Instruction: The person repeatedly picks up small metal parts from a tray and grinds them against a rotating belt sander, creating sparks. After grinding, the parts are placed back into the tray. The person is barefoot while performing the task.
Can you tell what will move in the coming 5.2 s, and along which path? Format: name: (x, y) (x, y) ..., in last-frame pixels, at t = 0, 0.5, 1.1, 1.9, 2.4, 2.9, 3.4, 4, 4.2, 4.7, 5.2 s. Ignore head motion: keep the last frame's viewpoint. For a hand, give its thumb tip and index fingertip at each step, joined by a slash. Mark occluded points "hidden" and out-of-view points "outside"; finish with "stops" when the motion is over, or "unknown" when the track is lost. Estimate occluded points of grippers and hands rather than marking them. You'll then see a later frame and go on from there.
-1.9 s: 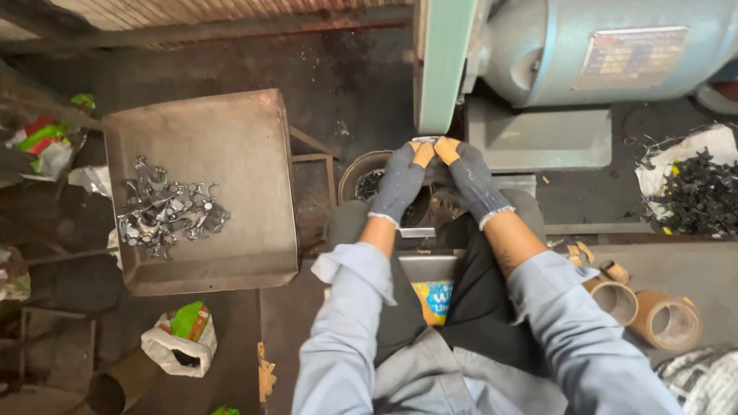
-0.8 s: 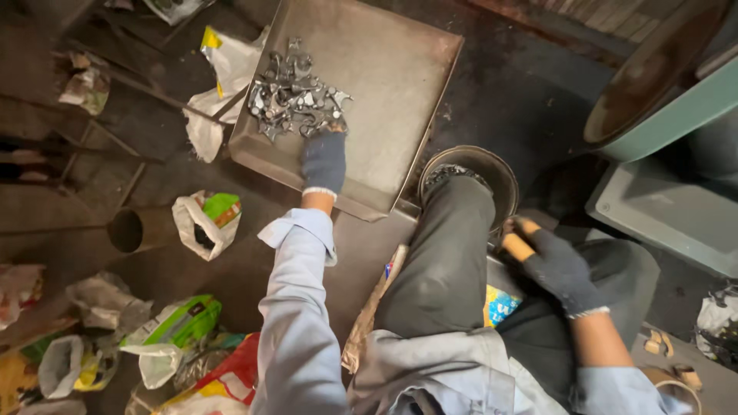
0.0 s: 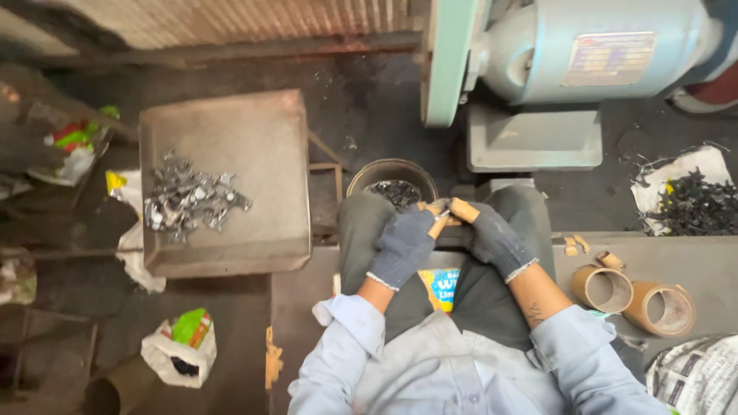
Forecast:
small forked metal part: (444, 213) (429, 140) (444, 144) hidden hidden hidden hidden hidden hidden hidden hidden
small forked metal part: hidden hidden hidden (427, 182) (438, 184) (425, 142) (452, 138) hidden hidden hidden hidden
small forked metal part: hidden hidden hidden hidden (226, 178) (226, 178) (225, 180) (225, 181) (280, 194) (351, 184) (425, 174)
left hand: (444, 221)/(439, 201) (430, 146)/(430, 146) (435, 154)/(426, 149) (427, 194)/(413, 178) (436, 190)/(444, 196) (426, 149)/(424, 146) (452, 144)/(452, 143) (253, 192)/(252, 191) (332, 177)/(329, 160) (298, 191)/(299, 184) (426, 181)/(424, 177)
right hand: (456, 202)/(438, 204) (437, 142)/(430, 151) (456, 152)/(458, 149) (424, 202)/(435, 175) (449, 194)/(440, 182) (435, 142)/(428, 154) (459, 143)/(453, 150) (409, 234)/(413, 210) (404, 215)/(405, 201) (409, 238)/(414, 216) (434, 186)/(422, 190)

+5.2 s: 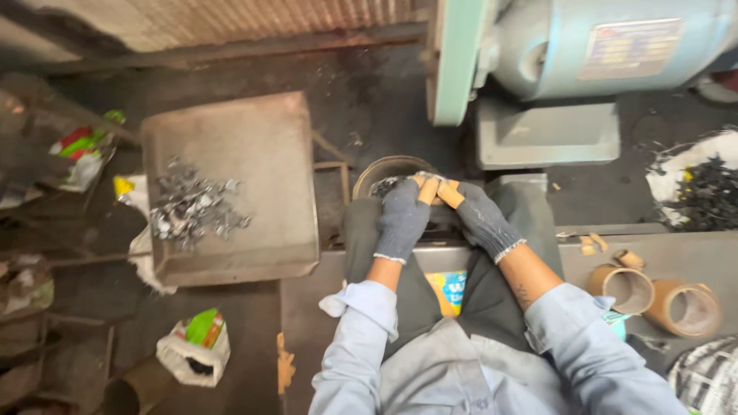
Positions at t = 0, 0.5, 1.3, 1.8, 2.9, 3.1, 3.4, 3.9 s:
small forked metal part: (431, 176) (432, 133) hidden hidden hidden hidden hidden hidden
small forked metal part: (232, 186) (232, 186) hidden hidden (443, 181) (450, 150) (437, 138) (455, 134)
left hand: (432, 182)/(430, 178) (434, 146)/(432, 144) (275, 176)/(274, 179) (288, 168)/(290, 168) (443, 190)/(447, 189) (448, 163)/(453, 164) (434, 145)/(435, 144) (460, 142)/(460, 140)
right hand: (440, 187)/(429, 190) (443, 137)/(436, 150) (442, 204)/(445, 182) (423, 244)/(427, 220) (457, 186)/(445, 184) (460, 157)/(451, 168) (442, 140)/(437, 153) (468, 141)/(464, 146)

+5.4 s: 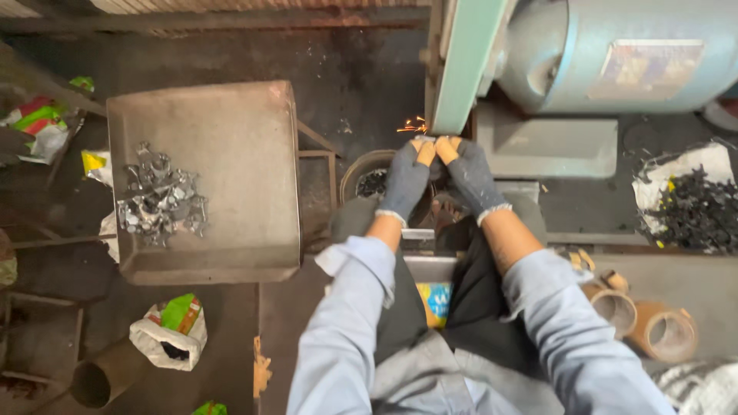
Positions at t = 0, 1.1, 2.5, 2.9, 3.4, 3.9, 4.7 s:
small forked metal part: hidden hidden (443, 145) (444, 142) (430, 166) hidden hidden
small forked metal part: hidden hidden (210, 189) (210, 189) (210, 189) (257, 153) (434, 137)
left hand: (431, 146)/(433, 144) (246, 202)/(244, 196) (437, 162)/(442, 164) (444, 148)/(440, 150) (379, 162)/(371, 153) (268, 168)/(267, 159) (435, 145)/(434, 140)
right hand: (440, 141)/(432, 153) (439, 208)/(447, 183) (456, 154)/(443, 161) (455, 143)/(446, 154) (463, 170)/(471, 156) (408, 242)/(413, 216) (444, 139)/(438, 151)

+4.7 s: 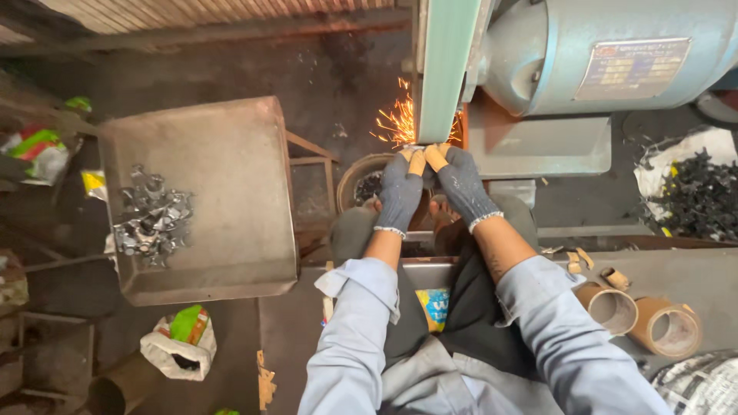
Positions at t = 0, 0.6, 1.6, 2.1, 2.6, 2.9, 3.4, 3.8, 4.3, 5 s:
pile of small metal parts: (150, 219) (150, 219) (167, 228) (220, 227) (234, 225) (258, 219) (247, 222) stops
small forked metal part: hidden hidden hidden hidden (177, 262) (177, 262) (254, 245) (337, 226) (430, 229) (424, 150)
left hand: (421, 153)/(421, 148) (428, 160)/(422, 155) (217, 177)/(199, 172) (173, 209)/(150, 213) (218, 210)/(200, 208) (224, 215)/(211, 209) (211, 222)/(201, 215) (324, 213)/(311, 198) (433, 234)/(422, 222) (425, 158)/(423, 156)
right hand: (429, 148)/(425, 159) (450, 163)/(452, 155) (409, 228)/(411, 204) (410, 234)/(409, 210) (418, 253)/(414, 229) (414, 248)/(409, 227) (401, 249)/(393, 229) (388, 230)/(391, 202) (445, 223)/(428, 224) (435, 152)/(425, 161)

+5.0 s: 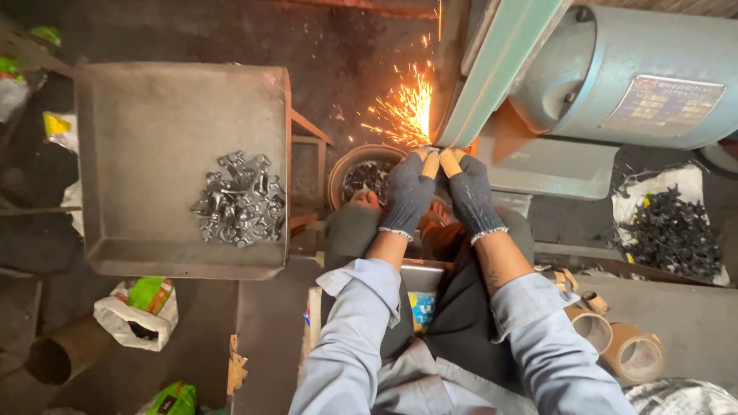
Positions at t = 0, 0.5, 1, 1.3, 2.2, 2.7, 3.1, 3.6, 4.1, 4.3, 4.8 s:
small forked metal part: (437, 149) (435, 167) hidden hidden hidden hidden hidden hidden hidden hidden hidden
small forked metal part: hidden hidden hidden hidden (434, 146) (452, 147) hidden hidden hidden hidden hidden
small forked metal part: hidden hidden hidden hidden hidden hidden hidden (421, 207) (430, 144) (445, 149) (393, 194)
left hand: (434, 157)/(431, 155) (414, 163)/(405, 156) (252, 179)/(258, 166) (262, 177)/(261, 172) (433, 152)/(430, 150) (446, 156)/(440, 150) (255, 161)/(254, 151) (419, 215)/(419, 207) (427, 157)/(425, 151) (443, 159)/(438, 162) (311, 152)/(311, 147)
right hand: (447, 152)/(435, 160) (460, 170)/(468, 156) (392, 254)/(398, 223) (395, 260)/(396, 233) (445, 149)/(433, 158) (466, 160)/(470, 151) (406, 234)/(414, 209) (432, 216)/(425, 200) (441, 149)/(432, 161) (454, 155)/(447, 167) (440, 201)/(451, 181)

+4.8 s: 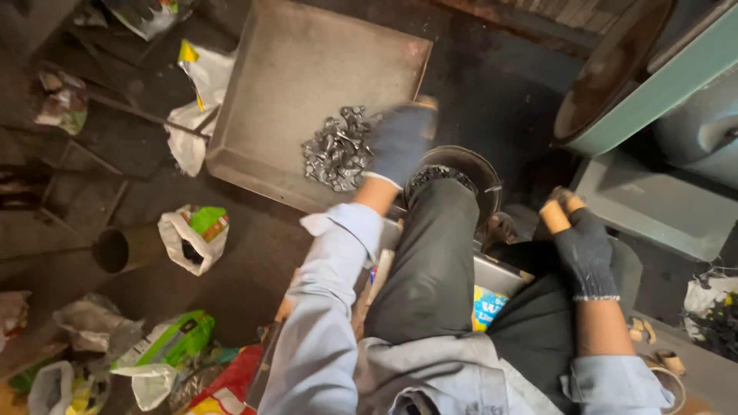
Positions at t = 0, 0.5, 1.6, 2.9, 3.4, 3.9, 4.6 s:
small forked metal part: hidden (483, 162) (542, 163) hidden hidden hidden hidden
small forked metal part: hidden hidden hidden (519, 212) (546, 159) (554, 167) hidden
left hand: (428, 128)/(428, 124) (471, 171)/(469, 147) (532, 173)/(528, 173) (518, 217)/(511, 182) (541, 173)/(546, 173) (552, 175)/(552, 174) (395, 143)/(388, 136)
right hand: (544, 207)/(555, 194) (499, 221)/(497, 198) (557, 167)/(540, 174) (537, 218)/(519, 206) (560, 169)/(541, 175) (569, 174)/(553, 180) (475, 244)/(485, 223)

